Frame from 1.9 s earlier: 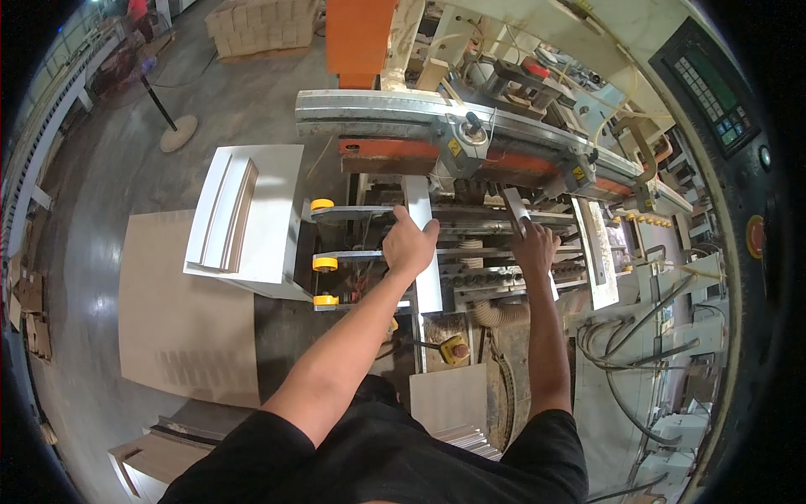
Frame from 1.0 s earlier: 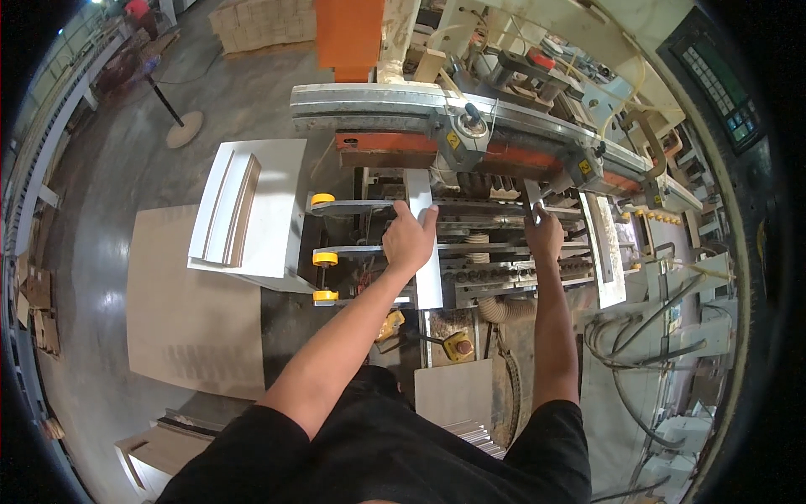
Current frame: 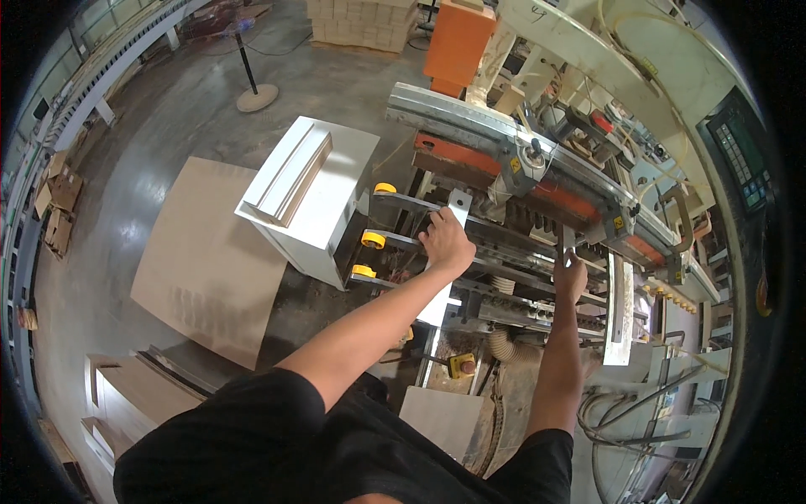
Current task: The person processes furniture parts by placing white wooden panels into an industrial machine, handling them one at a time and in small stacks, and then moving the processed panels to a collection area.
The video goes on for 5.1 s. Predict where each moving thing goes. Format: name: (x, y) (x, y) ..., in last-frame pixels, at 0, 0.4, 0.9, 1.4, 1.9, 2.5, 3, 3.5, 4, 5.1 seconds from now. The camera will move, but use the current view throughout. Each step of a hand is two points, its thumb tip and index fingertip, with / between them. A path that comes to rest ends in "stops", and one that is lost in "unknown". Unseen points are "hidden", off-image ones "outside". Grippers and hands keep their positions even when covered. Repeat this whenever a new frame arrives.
narrow white wooden panels: (447, 256) (465, 256) (466, 253) (466, 250) (466, 247) (469, 249) (467, 251) (464, 249) (466, 252) (462, 244)
left hand: (460, 242)/(447, 221) (476, 246)/(458, 234) (479, 241)/(460, 228) (474, 250)/(460, 236) (475, 241)/(461, 230) stops

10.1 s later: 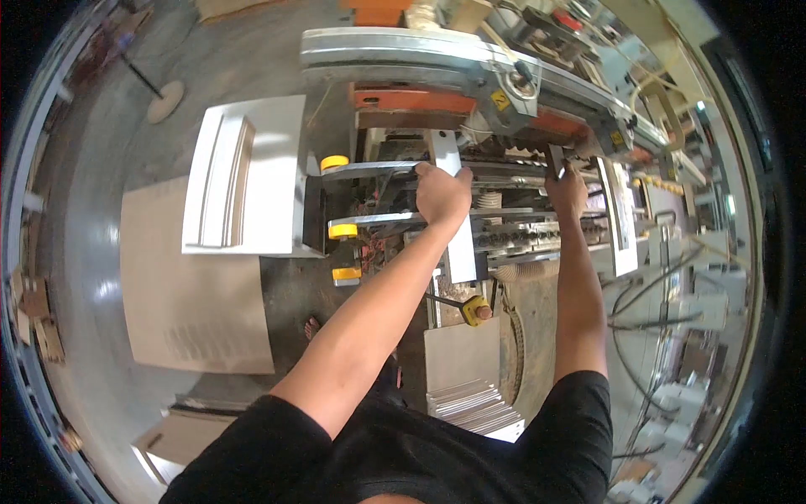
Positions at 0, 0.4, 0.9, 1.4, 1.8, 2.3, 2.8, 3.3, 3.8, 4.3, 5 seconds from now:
narrow white wooden panels: (453, 203) (439, 205) (431, 198) (446, 204) (458, 202) (464, 203) (474, 201) (475, 200) (468, 204) stops
left hand: (466, 172)/(431, 174) (463, 170)/(424, 172) (458, 165)/(418, 165) (465, 171)/(426, 174) (468, 170)/(434, 173) (474, 171)/(437, 174) (476, 169)/(444, 172) (479, 168)/(448, 171) (475, 171)/(442, 177) stops

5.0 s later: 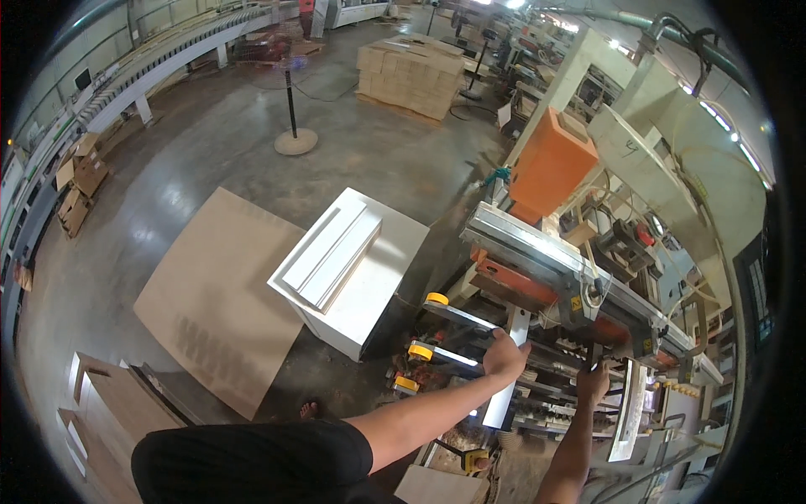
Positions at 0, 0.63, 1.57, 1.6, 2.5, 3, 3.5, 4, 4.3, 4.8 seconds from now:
narrow white wooden panels: (509, 368) (498, 362) (510, 358) (510, 358) (510, 358) (510, 358) (486, 375) (473, 389) (470, 388) (459, 412)
narrow white wooden panels: (591, 386) (581, 383) (537, 445) (534, 442) (460, 455) (454, 372) (443, 361) (446, 385) (451, 385) (445, 404)
left hand: (527, 343)/(500, 337) (522, 342)/(494, 334) (528, 469)/(527, 460) (524, 470)/(525, 461) (494, 435)/(476, 467) (474, 352)/(476, 363) (462, 353)/(465, 352) (471, 361)/(474, 368) (470, 358)/(479, 371) (482, 369)/(480, 374)
right hand: (589, 367)/(598, 362) (577, 366)/(590, 359) (569, 425)/(569, 416) (565, 424)/(570, 414) (483, 473)/(501, 454) (482, 388)/(492, 390) (489, 397)/(491, 379) (438, 425)/(472, 404) (439, 421)/(476, 400) (440, 427)/(471, 402)

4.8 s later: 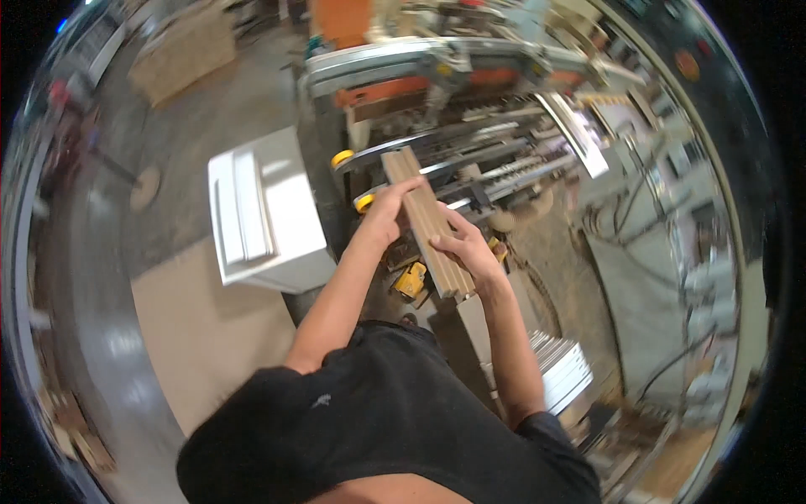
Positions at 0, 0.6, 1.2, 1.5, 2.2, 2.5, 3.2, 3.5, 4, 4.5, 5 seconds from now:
narrow white wooden panels: (435, 220) (444, 234) (522, 283) (563, 341) (579, 407) (576, 402) (563, 399) (567, 399) (568, 390) stops
narrow white wooden panels: (419, 226) (428, 233) (515, 281) (566, 336) (580, 404) (576, 399) (561, 397) (564, 397) (564, 386) stops
left hand: (418, 177)/(421, 184) (428, 184)/(431, 190) (491, 229)/(481, 213) (384, 210)/(369, 201) (346, 208)/(339, 213) (338, 203)/(335, 208) (315, 200)/(312, 201) (326, 200)/(323, 204) (338, 208)/(326, 210) (390, 228)/(372, 225) (348, 280)/(345, 278)
right hand: (433, 240)/(435, 206) (443, 234)/(438, 213) (491, 302)/(510, 269) (530, 349)/(553, 342) (552, 414)/(566, 409) (551, 409)/(566, 403) (559, 403)/(550, 404) (561, 402)/(549, 401) (547, 417)/(541, 418) (449, 385)/(446, 388) (412, 297)/(415, 287)

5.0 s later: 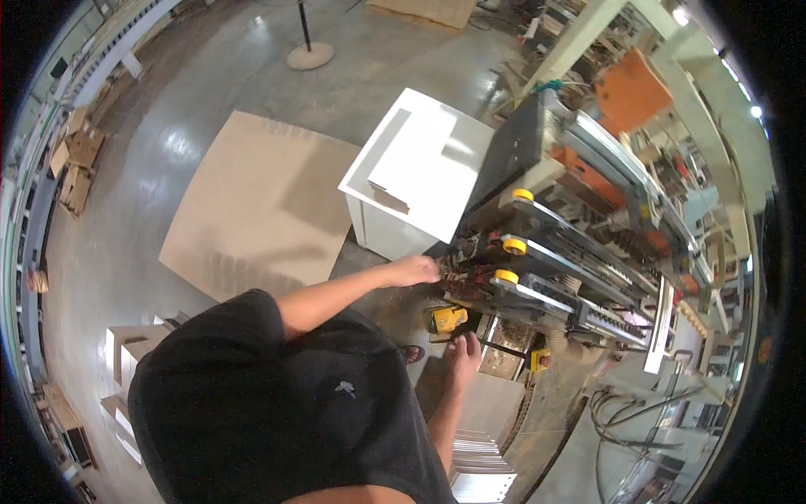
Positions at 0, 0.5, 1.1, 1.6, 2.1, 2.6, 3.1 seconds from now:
stack of white wooden panels: (418, 161) (429, 164) (448, 167) (448, 160) (446, 161) (455, 168) (543, 228)
left hand: (437, 281)/(433, 276) (299, 280)/(294, 286) (317, 274)/(314, 280) (323, 271)/(321, 277) (305, 294)/(301, 296) (316, 280)/(312, 282) (317, 291)/(313, 297)
right hand: (462, 337)/(468, 332) (407, 225)/(431, 207) (459, 216)/(480, 207) (439, 197)/(468, 171) (436, 190)/(471, 173) (442, 200)/(472, 184) (522, 290)/(560, 262)

